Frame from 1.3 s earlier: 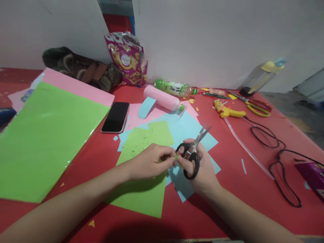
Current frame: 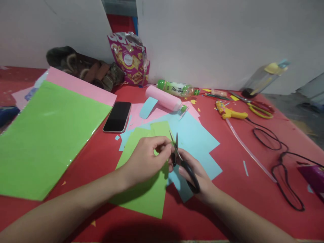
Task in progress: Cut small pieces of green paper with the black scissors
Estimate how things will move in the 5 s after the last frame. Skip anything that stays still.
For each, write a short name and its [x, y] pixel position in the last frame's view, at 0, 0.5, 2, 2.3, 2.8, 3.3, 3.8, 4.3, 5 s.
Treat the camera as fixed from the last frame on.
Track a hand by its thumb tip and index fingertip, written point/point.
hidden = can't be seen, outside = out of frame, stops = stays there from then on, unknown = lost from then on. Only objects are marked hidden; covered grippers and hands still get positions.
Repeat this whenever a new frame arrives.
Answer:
black-handled scissors: [178, 155] [177, 155] [177, 156] [177, 155] [177, 155] [176, 154] [176, 154] [174, 157] [171, 159]
tiny green paper piece: [173, 145] [173, 144] [172, 144] [172, 144] [172, 143] [172, 144] [171, 144] [168, 145] [163, 147]
left hand: [171, 147]/[170, 159] [169, 148]/[170, 157] [172, 146]/[174, 156] [171, 146]/[173, 156] [170, 145]/[173, 155] [170, 145]/[173, 156] [167, 145]/[167, 156] [164, 146]/[161, 156] [158, 148]/[153, 159]
right hand: [180, 168]/[169, 151] [179, 168]/[169, 151] [178, 168]/[169, 152] [178, 168]/[169, 151] [179, 168]/[170, 152] [178, 168]/[169, 152] [177, 168]/[170, 154] [173, 172]/[168, 157] [171, 176]/[166, 159]

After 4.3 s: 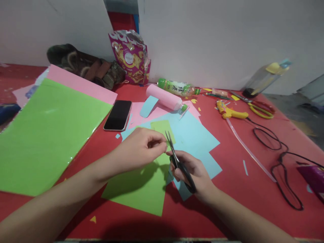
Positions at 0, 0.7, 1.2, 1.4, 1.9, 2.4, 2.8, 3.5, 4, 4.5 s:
black-handled scissors: [175, 155] [172, 158] [171, 158] [176, 154] [182, 157] [193, 149] [196, 148] [178, 152] stops
tiny green paper piece: [169, 144] [164, 145] [161, 146] [164, 148] [169, 170] [176, 158] [179, 156] [172, 142] stops
left hand: [164, 144]/[161, 154] [158, 147]/[154, 157] [156, 147]/[153, 157] [158, 151]/[153, 160] [160, 171]/[155, 173] [172, 163]/[173, 167] [177, 157]/[176, 166] [170, 143]/[169, 152] [170, 143]/[171, 154] [171, 145]/[172, 155]
right hand: [174, 170]/[168, 155] [171, 175]/[166, 158] [167, 173]/[166, 157] [169, 169]/[171, 151] [168, 173]/[174, 154] [177, 157]/[186, 144] [180, 154]/[189, 143] [179, 168]/[178, 155] stops

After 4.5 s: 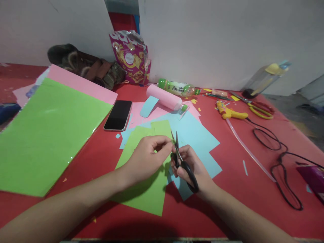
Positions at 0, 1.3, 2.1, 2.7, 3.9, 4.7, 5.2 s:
black-handled scissors: [178, 153] [178, 153] [177, 153] [177, 154] [173, 159] [170, 160] [177, 155]
tiny green paper piece: [174, 142] [174, 144] [173, 145] [173, 144] [167, 146] [162, 149] [163, 151]
left hand: [171, 145]/[172, 155] [172, 146]/[175, 158] [171, 147]/[174, 159] [170, 147]/[169, 159] [163, 150]/[155, 159] [158, 152]/[154, 163] [157, 154]/[154, 164]
right hand: [179, 168]/[178, 156] [178, 169]/[177, 157] [179, 169]/[178, 159] [179, 171]/[178, 158] [173, 176]/[174, 162] [170, 180]/[173, 164] [170, 173]/[177, 154]

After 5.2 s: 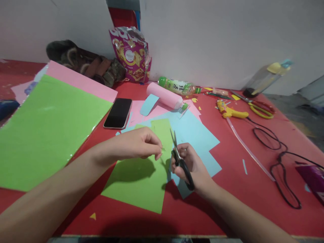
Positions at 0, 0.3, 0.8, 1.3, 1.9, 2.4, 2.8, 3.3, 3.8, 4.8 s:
black-handled scissors: [177, 153] [183, 152] [185, 150] [193, 148] [178, 153] [178, 153] [178, 152] [176, 153] [175, 155] [189, 147]
tiny green paper piece: [163, 149] [168, 166] [170, 160] [177, 155] [173, 141] [173, 143] [173, 143] [172, 142] [170, 143] [170, 153]
left hand: [157, 152]/[154, 162] [159, 168]/[153, 172] [160, 166]/[159, 175] [175, 158]/[167, 167] [168, 143]/[167, 154] [171, 145]/[168, 157] [170, 145]/[167, 156] [170, 145]/[162, 156] [166, 148]/[158, 156] [165, 155]/[162, 165]
right hand: [170, 171]/[177, 152] [168, 171]/[179, 151] [171, 165]/[181, 148] [178, 155]/[189, 144] [176, 168]/[176, 156] [176, 168]/[177, 157] [177, 168]/[177, 157] [175, 169]/[178, 158] [173, 171]/[175, 160] [175, 158]/[186, 147]

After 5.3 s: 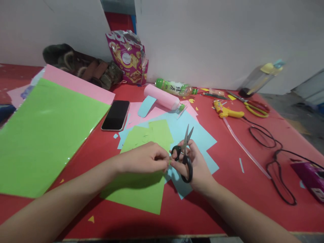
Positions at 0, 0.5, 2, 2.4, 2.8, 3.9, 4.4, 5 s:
black-handled scissors: [183, 150] [188, 147] [189, 146] [191, 146] [190, 150] [190, 149] stops
tiny green paper piece: [169, 161] [173, 157] [173, 155] stops
left hand: [164, 163]/[161, 174] [170, 158]/[170, 162] [170, 155]/[168, 160] [173, 155]/[170, 159] [170, 155]/[170, 160] [174, 155]/[171, 162] [174, 154]/[173, 161] [173, 154]/[174, 160]
right hand: [169, 163]/[180, 147] [173, 156]/[185, 146] [174, 153]/[186, 144] [176, 153]/[187, 143] [176, 155]/[188, 145] [175, 156]/[186, 145] stops

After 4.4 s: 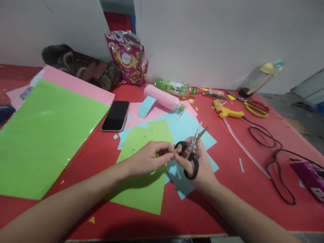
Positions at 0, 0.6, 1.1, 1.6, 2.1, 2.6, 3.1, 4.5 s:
left hand: [174, 154]/[173, 161] [173, 155]/[174, 160] [172, 155]/[173, 161] [175, 159]/[171, 163] [174, 164]/[170, 165] [175, 163]/[171, 165] [175, 163]/[170, 165] [160, 146]/[163, 148]
right hand: [176, 156]/[186, 144] [176, 155]/[186, 143] [177, 155]/[186, 143] [177, 157]/[186, 144] [176, 158]/[185, 144] [176, 158]/[186, 144] [177, 158]/[185, 144] [182, 147]/[193, 138]

